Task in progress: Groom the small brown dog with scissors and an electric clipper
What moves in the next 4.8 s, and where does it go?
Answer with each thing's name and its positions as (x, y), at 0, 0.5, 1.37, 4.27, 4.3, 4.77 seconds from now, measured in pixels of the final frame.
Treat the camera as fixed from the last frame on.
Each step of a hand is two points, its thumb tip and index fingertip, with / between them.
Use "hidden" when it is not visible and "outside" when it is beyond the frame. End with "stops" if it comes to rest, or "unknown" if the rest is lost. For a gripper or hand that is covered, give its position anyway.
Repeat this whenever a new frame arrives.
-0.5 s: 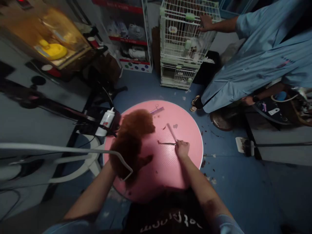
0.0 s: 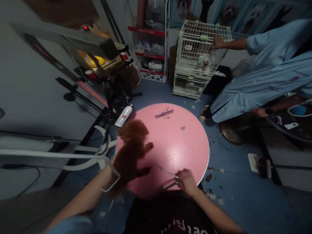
small brown dog: hidden (175, 157) hidden (155, 184) (154, 184) (149, 183)
purple grooming comb: (169, 172) (223, 152) (203, 151) (152, 160) (151, 166) (143, 175)
curved silver scissors: (172, 185) (186, 179) (209, 171) (174, 156) (169, 162) (161, 165)
right hand: (178, 178)/(177, 175) (219, 164)/(218, 165) (200, 166)/(197, 164) (170, 168)/(173, 168) (168, 169)/(172, 168) (158, 175)/(162, 174)

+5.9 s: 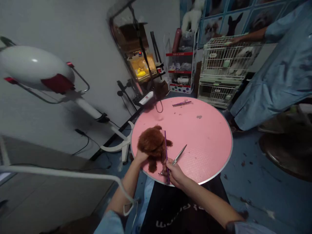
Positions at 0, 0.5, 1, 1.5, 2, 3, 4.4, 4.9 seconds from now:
small brown dog: (154, 146) (152, 144) (151, 142) (160, 142) (160, 144) (155, 145) stops
purple grooming comb: (166, 155) (177, 151) (193, 148) stops
curved silver scissors: (176, 159) (188, 158) (176, 148) (168, 149) (151, 164) (158, 165) hidden hidden
right hand: (165, 160)/(166, 164) (179, 155)/(177, 159) (163, 158)/(164, 157) (158, 159)/(160, 157) (140, 183)/(144, 170) (151, 185)/(152, 172) unknown

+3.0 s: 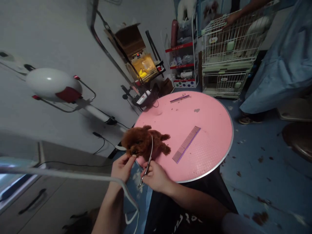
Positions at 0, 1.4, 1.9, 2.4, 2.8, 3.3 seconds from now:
curved silver scissors: (149, 161) hidden hidden (145, 162) (142, 162) (158, 160)
left hand: (137, 155)/(137, 157) (137, 156)/(138, 153) (137, 155)/(138, 155) (139, 152)/(135, 159) (140, 153)/(137, 159) (136, 148)/(136, 153)

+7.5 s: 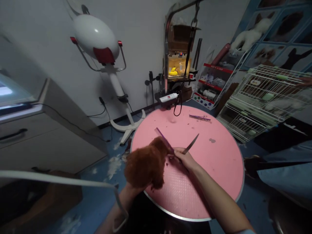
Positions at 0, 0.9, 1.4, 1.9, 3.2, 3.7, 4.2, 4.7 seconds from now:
small brown dog: hidden (148, 158) (143, 156) (139, 151) (144, 142) (135, 141) (140, 144) (150, 156)
purple grooming comb: (166, 142) (197, 178) stops
curved silver scissors: (189, 146) (172, 169) (166, 171) (162, 173) (152, 169) (148, 165) (161, 160) (152, 184)
right hand: (170, 155)/(164, 158) (166, 174)/(165, 180) (153, 180)/(159, 170) (150, 187)/(156, 174) (140, 186)/(144, 174) (137, 181)/(141, 168) (140, 166)/(144, 161) (144, 176)/(146, 186)

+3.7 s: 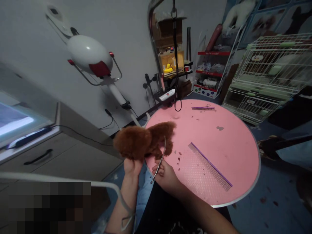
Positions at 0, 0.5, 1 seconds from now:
small brown dog: (144, 141) (148, 142) (159, 151)
curved silver scissors: (160, 161) (170, 154) (166, 177)
left hand: (127, 145)/(131, 141) (144, 155)/(141, 150) (140, 161)/(150, 157)
right hand: (153, 176)/(154, 164) (151, 162)/(155, 157) (157, 171)/(161, 179)

